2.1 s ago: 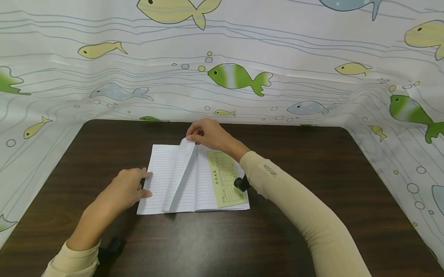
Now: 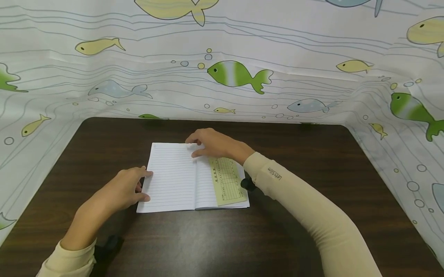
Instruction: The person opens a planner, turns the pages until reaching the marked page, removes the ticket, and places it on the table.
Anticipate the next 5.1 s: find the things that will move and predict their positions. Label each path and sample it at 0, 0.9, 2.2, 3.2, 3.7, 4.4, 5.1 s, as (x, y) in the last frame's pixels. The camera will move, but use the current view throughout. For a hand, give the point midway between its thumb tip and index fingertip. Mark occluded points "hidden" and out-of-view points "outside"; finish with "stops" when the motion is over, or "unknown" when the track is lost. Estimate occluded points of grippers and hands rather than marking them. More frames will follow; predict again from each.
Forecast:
yellow paper ticket: (227, 179) (227, 179) (227, 177) (224, 168) (227, 169) (231, 160) (244, 157)
right hand: (185, 150) (218, 147) (222, 157) (223, 150) (223, 145) (234, 143) (249, 140)

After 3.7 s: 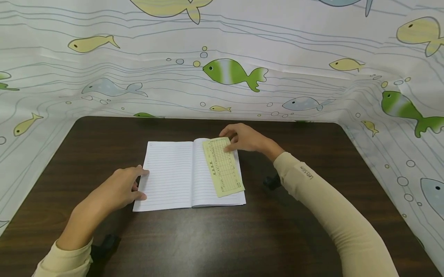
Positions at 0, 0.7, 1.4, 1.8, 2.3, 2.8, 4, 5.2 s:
yellow paper ticket: (223, 166) (227, 158) (240, 155) (253, 155) (267, 159) (270, 164) (267, 166) (267, 166)
right hand: (219, 144) (230, 142) (245, 138) (259, 139) (271, 145) (273, 148) (266, 139) (230, 153)

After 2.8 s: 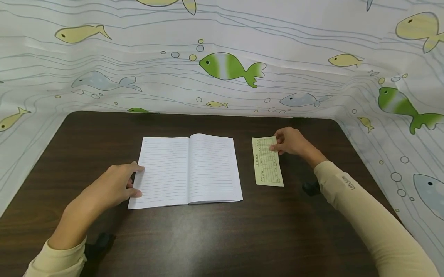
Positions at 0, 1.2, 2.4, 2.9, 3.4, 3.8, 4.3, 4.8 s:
left hand: (134, 183) (135, 184) (134, 183) (136, 175) (134, 166) (130, 162) (137, 162) (157, 161)
right hand: (270, 145) (263, 136) (227, 150) stops

